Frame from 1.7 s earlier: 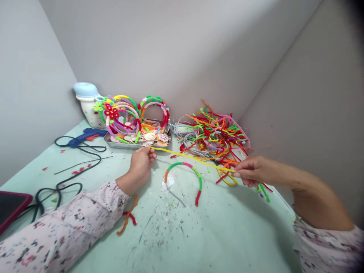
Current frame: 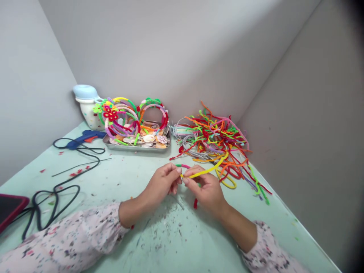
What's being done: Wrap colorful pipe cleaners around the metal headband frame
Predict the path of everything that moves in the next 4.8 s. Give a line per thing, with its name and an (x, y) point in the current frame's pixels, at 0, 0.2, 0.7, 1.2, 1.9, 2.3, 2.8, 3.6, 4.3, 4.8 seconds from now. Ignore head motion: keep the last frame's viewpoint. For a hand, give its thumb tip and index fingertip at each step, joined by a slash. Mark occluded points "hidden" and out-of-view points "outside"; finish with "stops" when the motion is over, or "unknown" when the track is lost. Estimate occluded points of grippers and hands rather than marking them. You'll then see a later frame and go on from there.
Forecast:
headband partly wrapped in colorful pipe cleaners: (186, 166) (186, 166) (186, 166) (186, 166) (186, 166) (186, 166) (196, 179) (204, 205) (206, 225) (207, 228)
long yellow pipe cleaner: (212, 169) (230, 176) (237, 194) (220, 167) (221, 167) (222, 165) (231, 166) (223, 159) (216, 160) (215, 160)
left hand: (184, 168)/(180, 178) (185, 169)/(179, 180) (184, 168)/(181, 180) (185, 176)/(183, 184) (182, 175)/(181, 181) (175, 161)/(171, 168) (170, 178)/(167, 181) (182, 173)/(180, 173) (190, 179)/(188, 181) (188, 182)/(188, 185)
right hand: (185, 179)/(184, 178) (185, 183)/(183, 182) (187, 176)/(188, 173) (187, 178)/(185, 177) (188, 175)/(186, 175) (192, 169)/(191, 168) (198, 165)/(196, 164) (197, 166)/(195, 164) (192, 169)/(192, 177) (191, 170)/(190, 174)

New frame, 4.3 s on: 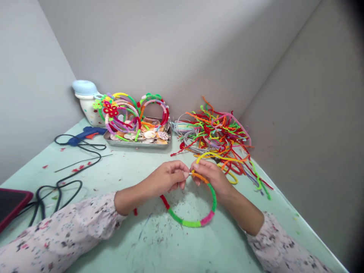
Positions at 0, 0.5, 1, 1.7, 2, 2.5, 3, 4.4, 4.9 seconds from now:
long yellow pipe cleaner: (218, 155) (216, 155) (216, 147) (219, 141) (228, 141) (257, 152) (229, 142) (211, 153) (217, 150)
left hand: (191, 174)/(189, 177) (189, 177)/(189, 180) (188, 178)/(189, 181) (187, 179)/(188, 182) (186, 179)/(187, 182) (185, 179)/(187, 182) (184, 177)/(185, 178) (184, 176)/(184, 175) (187, 178)/(184, 177)
right hand: (193, 164)/(194, 172) (192, 166)/(191, 169) (190, 169)/(191, 174) (190, 168)/(194, 176) (190, 169)/(193, 175) (190, 173)/(190, 176) (190, 179)/(190, 176) (188, 170)/(193, 177) (188, 171)/(194, 177)

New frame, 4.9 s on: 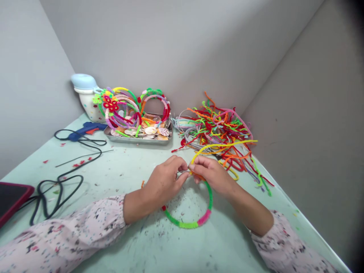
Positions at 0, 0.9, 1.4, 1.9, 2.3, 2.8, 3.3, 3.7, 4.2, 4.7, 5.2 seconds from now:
long yellow pipe cleaner: (219, 146) (226, 136) (234, 134) (248, 140) (239, 139) (239, 139) (235, 137) (245, 141) (255, 144) (264, 152) (242, 147)

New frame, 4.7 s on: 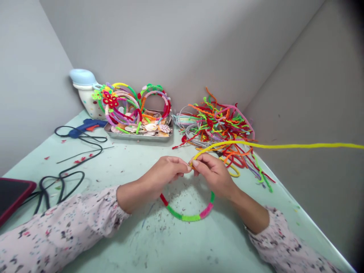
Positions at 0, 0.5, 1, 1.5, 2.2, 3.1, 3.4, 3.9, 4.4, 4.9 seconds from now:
headband partly wrapped in colorful pipe cleaners: (206, 211) (208, 208) (211, 203) (211, 204) (209, 204) (209, 204) (206, 207) (206, 208) (207, 210) (208, 211)
long yellow pipe cleaner: (267, 146) (245, 142) (247, 161) (256, 170) (255, 182) (252, 191) (252, 157) (247, 144) (236, 139) (267, 156)
right hand: (194, 162)/(193, 170) (195, 161)/(195, 168) (192, 166)/(190, 164) (191, 166)/(189, 166) (190, 168)/(187, 167) (192, 163)/(188, 166) (191, 162)/(190, 166) stops

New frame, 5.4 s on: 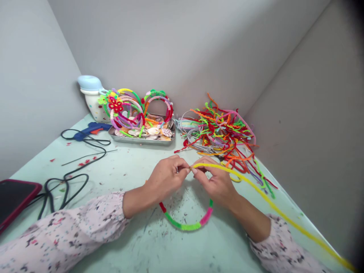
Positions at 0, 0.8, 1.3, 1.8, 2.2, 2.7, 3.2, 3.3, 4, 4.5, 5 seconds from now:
headband partly wrapped in colorful pipe cleaners: (206, 217) (203, 212) (203, 211) (203, 213) (204, 215) (203, 220) (202, 225) (203, 225) (207, 225) (203, 232) (203, 239)
long yellow pipe cleaner: (266, 199) (214, 215) (216, 214) (218, 215) (219, 215) (220, 219) (220, 222) (221, 223) (218, 218) (209, 221) (220, 222)
left hand: (187, 170)/(190, 173) (184, 167)/(188, 171) (187, 168)/(190, 171) (189, 170)/(189, 172) (189, 171)/(190, 173) (189, 174)/(191, 176) (189, 176)/(192, 179) (189, 176)/(192, 179) (189, 174)/(191, 178) (186, 176)/(192, 180) (186, 179)/(193, 184)
right hand: (195, 169)/(192, 174) (194, 174)/(186, 170) (194, 171)/(190, 170) (193, 171)/(191, 169) (193, 169)/(192, 170) (194, 173)/(195, 173) (194, 173)/(195, 175) (194, 174)/(195, 175) (195, 174)/(193, 175) (193, 176)/(195, 177) (193, 180)/(196, 181)

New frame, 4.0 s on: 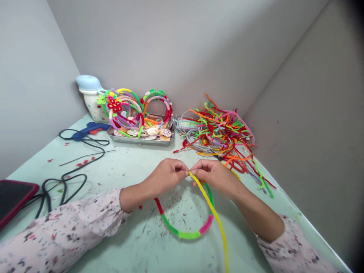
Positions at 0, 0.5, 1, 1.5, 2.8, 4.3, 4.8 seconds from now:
headband partly wrapped in colorful pipe cleaners: (206, 225) (203, 232) (202, 239) (203, 241) (196, 225) (198, 221) (208, 213)
long yellow pipe cleaner: (217, 218) (208, 220) (219, 222) (197, 230) (186, 229) (187, 226) (204, 220)
left hand: (188, 174)/(190, 178) (185, 175)/(191, 180) (185, 179)/(192, 184) (184, 181)/(192, 186) (183, 177)/(185, 180) (182, 174)/(184, 177) (181, 149)/(184, 161)
right hand: (194, 174)/(193, 174) (192, 175)/(194, 177) (192, 180)/(195, 181) (191, 181)/(194, 182) (191, 176)/(190, 178) (190, 176)/(190, 178) (196, 169)/(194, 172)

